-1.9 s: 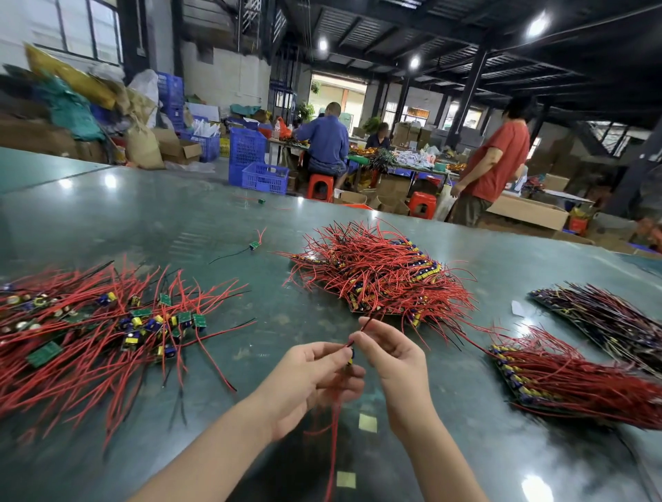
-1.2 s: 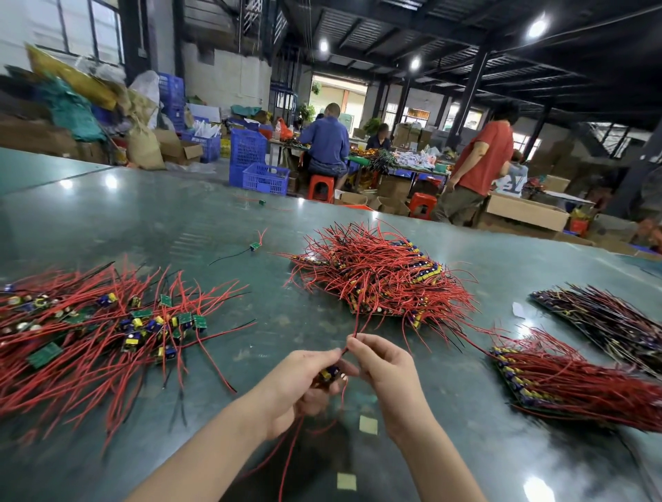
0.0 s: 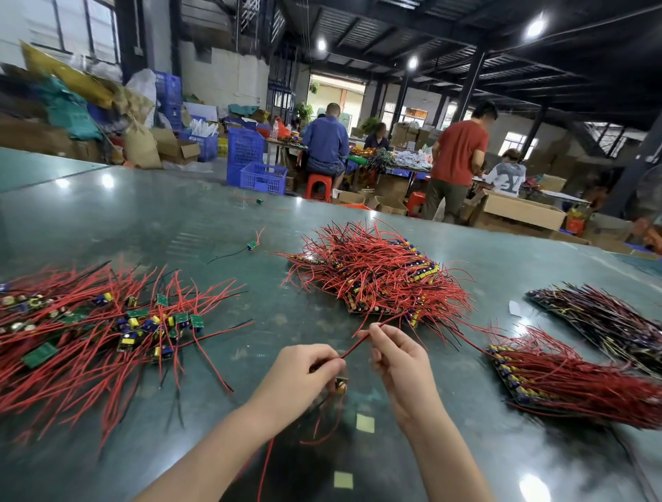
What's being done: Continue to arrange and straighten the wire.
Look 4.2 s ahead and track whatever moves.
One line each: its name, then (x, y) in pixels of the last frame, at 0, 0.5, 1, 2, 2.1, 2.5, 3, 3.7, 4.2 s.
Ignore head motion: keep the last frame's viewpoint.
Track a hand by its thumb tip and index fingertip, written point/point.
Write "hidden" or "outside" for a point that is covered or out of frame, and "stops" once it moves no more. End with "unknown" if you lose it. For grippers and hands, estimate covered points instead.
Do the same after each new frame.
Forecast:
small circuit module with red wires: (322, 368) (320, 374) (322, 374) (207, 346) stops
small circuit module with red wires: (339, 385) (339, 386) (340, 388) (328, 380) (327, 378) (334, 351) (338, 367) (338, 367) (336, 377)
left hand: (343, 361)/(346, 375) (335, 356)/(339, 372) (341, 356)/(353, 364) (298, 355)/(315, 346) (317, 373)/(336, 360) (336, 361)/(339, 360) (337, 371)/(341, 370) (337, 366)/(355, 360) (338, 365)/(346, 379)
right hand: (368, 329)/(366, 329) (379, 328)/(376, 326) (377, 331)/(377, 335) (334, 388)/(327, 378) (335, 386)/(329, 376) (351, 368)/(328, 331) (336, 353)/(330, 336) (342, 346)/(335, 340) (350, 340)/(349, 334)

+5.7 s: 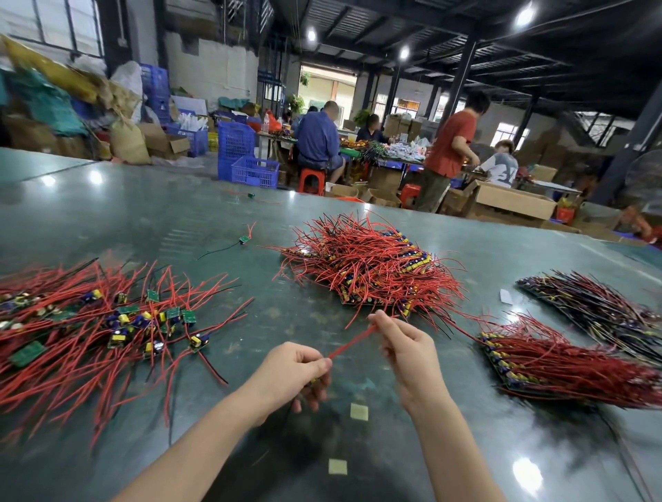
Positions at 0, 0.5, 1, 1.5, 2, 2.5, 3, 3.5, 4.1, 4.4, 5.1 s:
small circuit module with red wires: (312, 382) (322, 388) (311, 392) (313, 399) (311, 404) (313, 401) (319, 399) (315, 389) (303, 347) (314, 338) (309, 343)
left hand: (329, 363)/(327, 385) (333, 376)/(340, 385) (336, 366)/(333, 369) (339, 374)/(334, 377) (335, 380)/(330, 383) (339, 375)/(334, 379) (348, 374)/(341, 378) (336, 355)/(332, 363) (302, 312)/(303, 320) (327, 341)/(322, 339) (310, 326)/(310, 337)
right hand: (373, 314)/(364, 320) (372, 315)/(358, 321) (371, 317)/(360, 317) (376, 313)/(363, 311) (380, 313)/(367, 317) (375, 315)/(364, 311) (381, 313)/(382, 313) (378, 313)/(369, 315) (297, 359)/(288, 371) (308, 352)/(298, 365) (310, 355)/(307, 366)

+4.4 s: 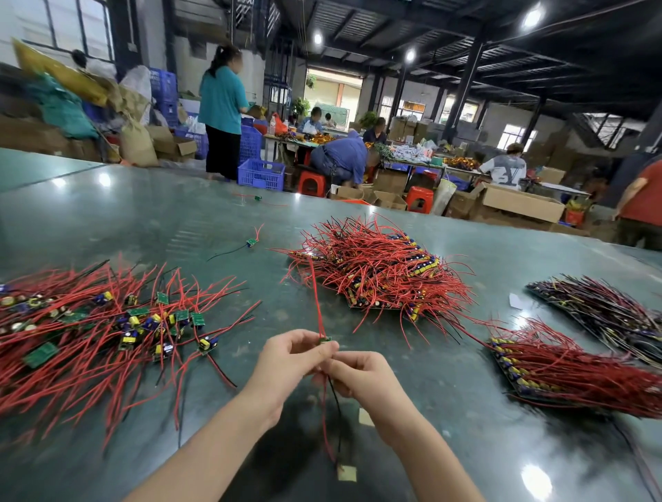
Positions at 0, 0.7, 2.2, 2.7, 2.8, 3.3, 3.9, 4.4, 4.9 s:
small circuit module with red wires: (324, 343) (318, 347) (263, 324) (261, 320) (262, 320) (261, 320) (252, 316) (259, 313) (256, 309)
left hand: (336, 346)/(331, 344) (319, 330)/(319, 341) (267, 310)/(265, 318) (262, 306)/(261, 312) (262, 306)/(264, 312) (260, 306)/(255, 315) (252, 303)/(253, 311) (258, 302)/(258, 305) (253, 299)/(249, 301)
right hand: (317, 357)/(307, 370) (319, 360)/(316, 371) (324, 352)/(333, 375) (327, 349)/(343, 372) (321, 354)/(338, 374) (331, 353)/(346, 377) (349, 330)/(330, 372) (326, 363)/(316, 380) (352, 334)/(337, 354)

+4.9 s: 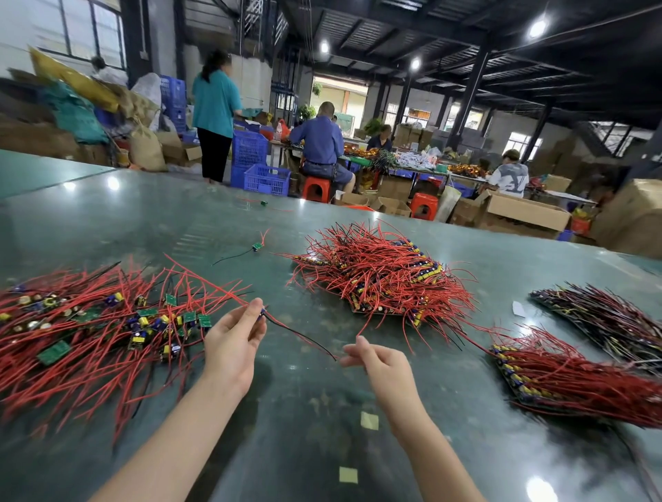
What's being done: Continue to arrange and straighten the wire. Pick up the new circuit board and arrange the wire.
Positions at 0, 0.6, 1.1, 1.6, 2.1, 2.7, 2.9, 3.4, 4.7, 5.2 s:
small circuit module with red wires: (262, 312) (274, 312) (266, 310) (264, 316) (315, 340) (304, 333) (297, 331) (252, 305) hidden hidden
left hand: (259, 302)/(255, 303) (269, 303)/(269, 305) (262, 303)/(258, 303) (266, 301)/(271, 308) (314, 331)/(317, 332) (305, 322)/(301, 330) (297, 318)/(293, 326) (260, 289)/(262, 301) (343, 368)/(331, 362) (338, 357)/(328, 358)
right hand: (355, 337)/(340, 357) (337, 357)/(333, 354) (339, 356)/(337, 358) (345, 336)/(322, 375) (313, 366)/(309, 378) (319, 361)/(315, 374) (311, 372)/(307, 377) (348, 337)/(331, 347) (403, 350)/(399, 337) (409, 294)/(416, 307)

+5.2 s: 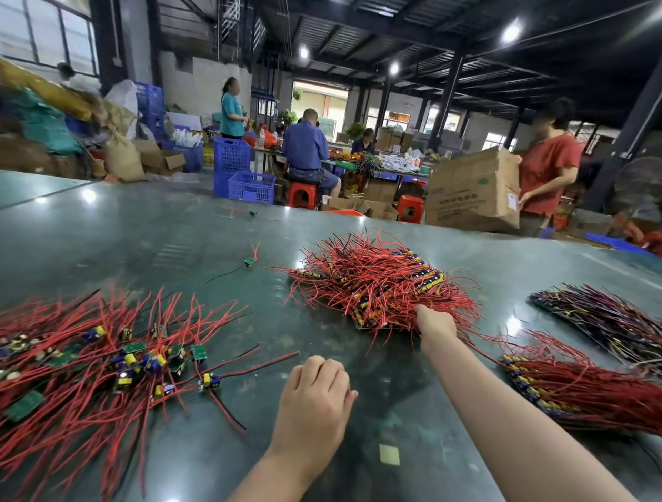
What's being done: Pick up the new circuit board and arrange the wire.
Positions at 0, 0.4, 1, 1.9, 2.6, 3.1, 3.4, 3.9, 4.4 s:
green circuit board panel with red wires: (575, 391) (575, 391) (579, 392) (502, 321) (379, 348) (355, 344) (348, 344) stops
left hand: (352, 388)/(340, 388) (349, 386)/(339, 389) (349, 389)/(342, 391) (354, 376)/(361, 388) (341, 356)/(343, 345) (335, 349)/(301, 324) (328, 351)/(296, 332) (324, 349)/(287, 328) (322, 348)/(282, 332)
right hand: (416, 308)/(422, 321) (482, 316)/(475, 333) (549, 377)/(545, 369) (532, 271)/(523, 267) (441, 276)/(419, 293) (389, 329)/(412, 304) (382, 331)/(415, 304) (380, 331)/(421, 314) (380, 331)/(424, 325)

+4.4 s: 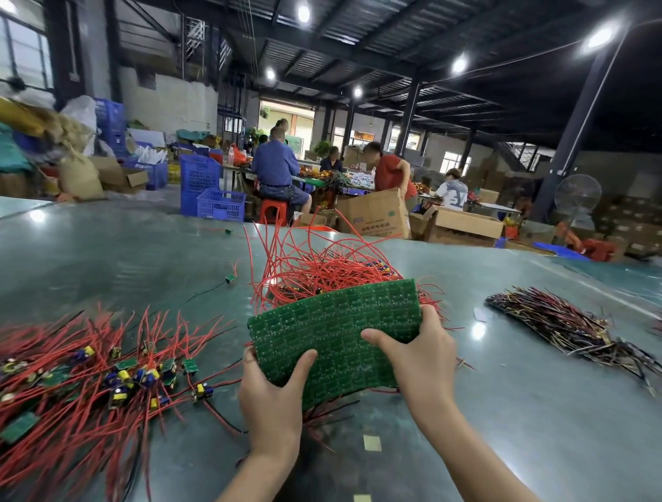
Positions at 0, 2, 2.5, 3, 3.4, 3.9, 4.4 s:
green circuit board panel with red wires: (337, 341) hidden (480, 360) (384, 356) (344, 377) (333, 381) (325, 381)

